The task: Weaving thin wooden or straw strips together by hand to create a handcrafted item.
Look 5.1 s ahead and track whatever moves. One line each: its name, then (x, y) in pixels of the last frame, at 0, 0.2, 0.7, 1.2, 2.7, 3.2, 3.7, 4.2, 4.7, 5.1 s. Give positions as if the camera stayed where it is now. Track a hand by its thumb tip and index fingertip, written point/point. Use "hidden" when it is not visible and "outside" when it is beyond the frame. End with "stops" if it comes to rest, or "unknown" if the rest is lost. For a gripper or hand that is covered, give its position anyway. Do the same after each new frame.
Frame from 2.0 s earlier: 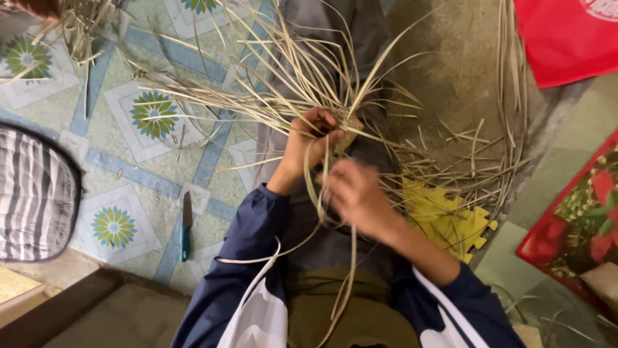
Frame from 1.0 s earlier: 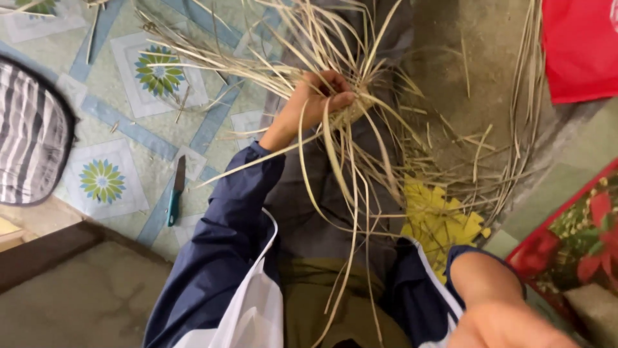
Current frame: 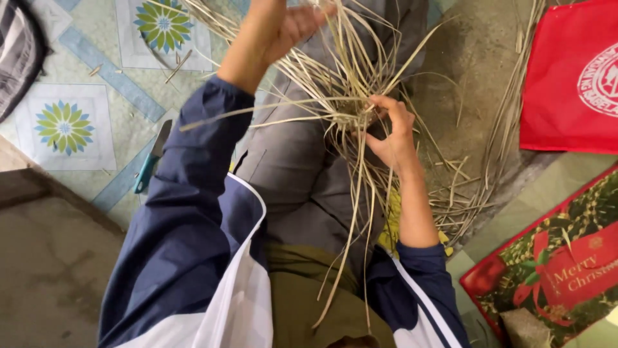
woven straw piece with long loose strips: (355, 113) (354, 115) (353, 113) (362, 112) (369, 121) (381, 120) (361, 124) (367, 137) stops
left hand: outside (297, 22)/(273, 1) (288, 74)/(272, 55) (362, 117)/(356, 111) (357, 118)/(365, 111) (367, 126)/(374, 108) (356, 152)/(370, 111) (359, 159)/(353, 149) (372, 133)/(347, 144) (367, 154)/(348, 147)
right hand: (355, 134)/(371, 98) (359, 135)/(362, 106) (354, 126)/(362, 113) (361, 120)/(370, 107) (368, 144)/(369, 137) (367, 149)/(391, 131) (356, 144)/(365, 121) (397, 57)/(388, 74) (385, 170)/(390, 159) (381, 150)/(385, 142)

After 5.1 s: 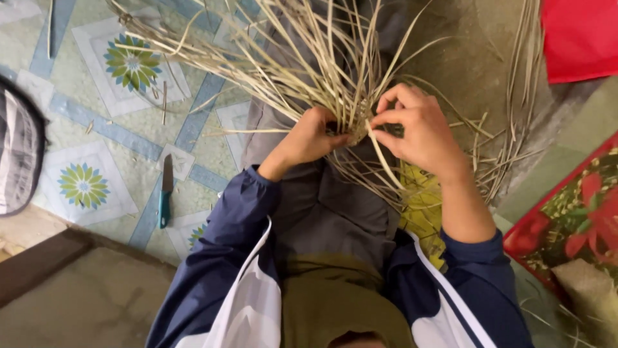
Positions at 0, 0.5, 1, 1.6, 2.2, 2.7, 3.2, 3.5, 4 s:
left hand: (357, 143)/(337, 140) (357, 130)/(341, 128) (368, 131)/(339, 137) (352, 135)/(345, 124) (357, 133)/(342, 129) (350, 140)/(334, 131) (357, 140)/(346, 131) (357, 137)/(346, 128) (350, 139)/(345, 126)
right hand: (373, 134)/(374, 124) (553, 130)/(466, 110) (401, 141)/(406, 132) (361, 139)/(361, 131) (417, 144)/(428, 151) (475, 149)/(474, 154) (360, 134)/(364, 118) (365, 135)/(362, 130) (356, 138)/(363, 131)

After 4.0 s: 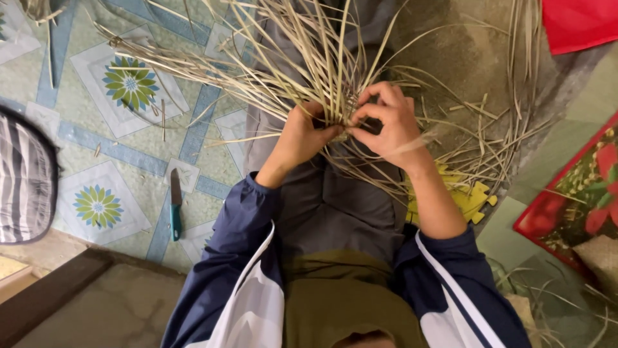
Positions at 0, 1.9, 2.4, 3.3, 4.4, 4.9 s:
left hand: (342, 134)/(337, 121) (340, 136)/(342, 125) (347, 133)/(342, 113) (347, 134)/(340, 110) (342, 126)/(334, 120) (336, 123)/(337, 103)
right hand: (350, 132)/(356, 124) (377, 9)/(408, 1) (351, 126)/(352, 120) (345, 124)/(351, 119) (345, 123)/(349, 119) (330, 130)/(344, 137)

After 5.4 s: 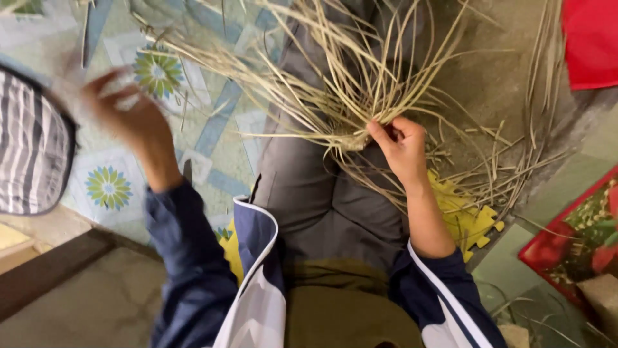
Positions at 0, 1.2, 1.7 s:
left hand: (143, 95)/(113, 70) (364, 143)/(358, 127) (353, 141)/(353, 126)

